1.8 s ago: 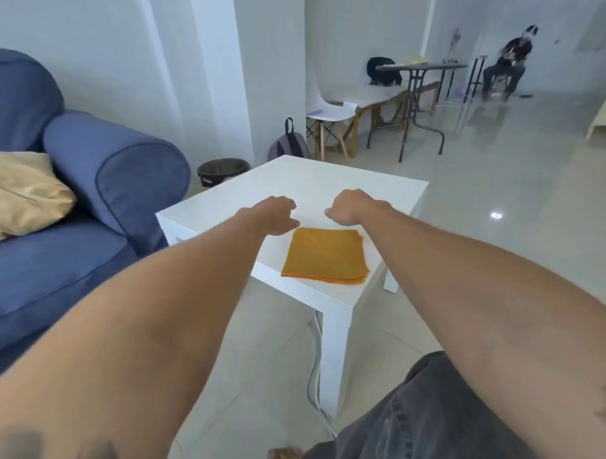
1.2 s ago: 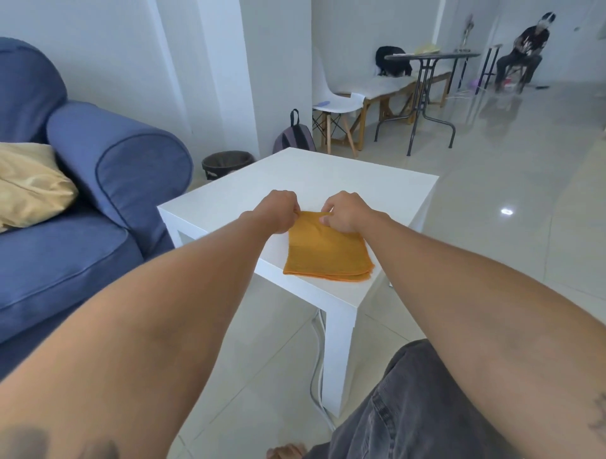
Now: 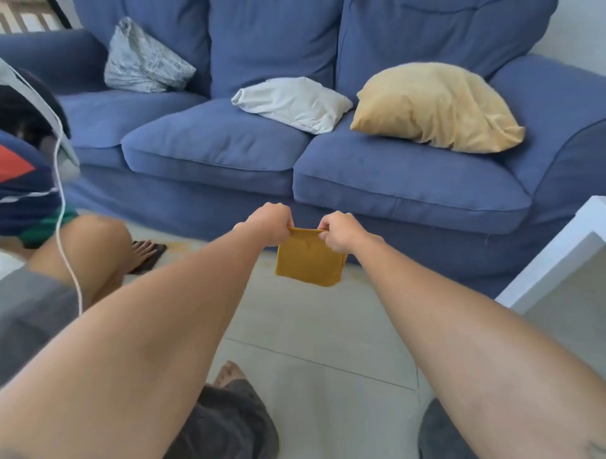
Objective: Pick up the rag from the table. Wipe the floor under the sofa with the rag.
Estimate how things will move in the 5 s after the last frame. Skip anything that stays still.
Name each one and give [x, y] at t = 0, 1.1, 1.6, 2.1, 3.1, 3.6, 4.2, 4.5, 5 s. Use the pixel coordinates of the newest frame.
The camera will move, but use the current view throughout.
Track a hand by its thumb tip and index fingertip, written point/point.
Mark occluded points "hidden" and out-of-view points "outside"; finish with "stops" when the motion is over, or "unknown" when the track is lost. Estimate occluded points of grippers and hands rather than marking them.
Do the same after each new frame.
folded yellow rag: [311, 256] [270, 274] [281, 267] [297, 308] [325, 317] [260, 287] [380, 328] [318, 327] [368, 283]
left hand: [281, 230]/[289, 234] [272, 268]/[268, 257] [296, 260]/[289, 249] [312, 303]/[308, 286] [339, 315]/[335, 297] [279, 280]/[269, 268] [396, 329]/[393, 310] [337, 323]/[331, 304] [387, 281]/[378, 267]
right hand: [320, 233]/[316, 236] [320, 303]/[325, 296] [331, 310]/[335, 298] [348, 310]/[353, 300] [365, 321]/[370, 311] [365, 329]/[371, 317] [421, 343]/[426, 333] [427, 350]/[433, 339] [428, 351]/[434, 338]

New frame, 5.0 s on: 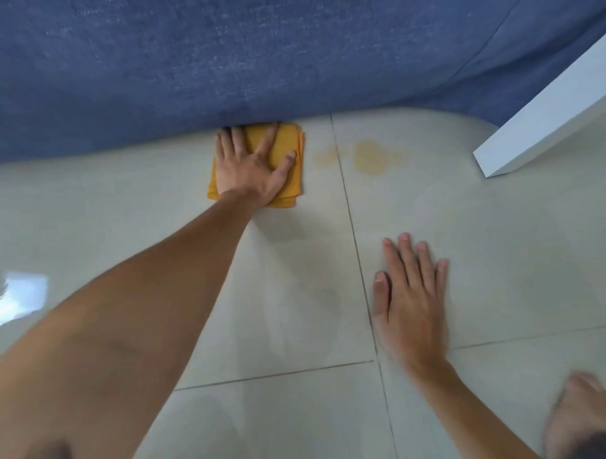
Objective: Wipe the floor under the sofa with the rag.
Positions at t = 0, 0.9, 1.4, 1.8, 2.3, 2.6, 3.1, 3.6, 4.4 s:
folded yellow rag: [258, 167] [253, 171] [405, 267] [278, 200] [441, 219] [375, 285] [58, 338] [128, 233] [413, 187]
left hand: [290, 153]/[268, 125] [287, 160]/[264, 132] [446, 278]/[446, 232] [314, 194]/[295, 159] [481, 224]/[470, 186] [410, 292]/[400, 244] [93, 314]/[71, 278] [161, 216]/[136, 184] [446, 185]/[432, 148]
right hand: [388, 274]/[394, 243] [456, 281]/[454, 255] [496, 280]/[495, 256] [486, 279]/[490, 253] [507, 283]/[506, 261] [446, 294]/[447, 266] [264, 300]/[271, 267] [273, 297]/[280, 266] [437, 285]/[452, 258]

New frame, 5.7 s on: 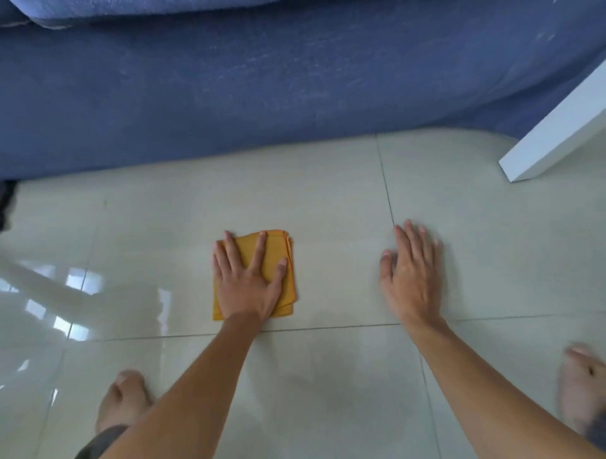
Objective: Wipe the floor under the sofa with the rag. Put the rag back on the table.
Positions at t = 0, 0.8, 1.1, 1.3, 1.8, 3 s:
folded yellow rag: [254, 274] [469, 272] [472, 273] [484, 279] outside hidden
left hand: [281, 262]/[258, 235] [449, 243]/[450, 210] [434, 232]/[442, 223] [469, 231]/[478, 226] outside unknown
right hand: [391, 253]/[401, 231] [521, 258]/[526, 240] [499, 262]/[513, 227] [498, 264]/[503, 227] outside unknown

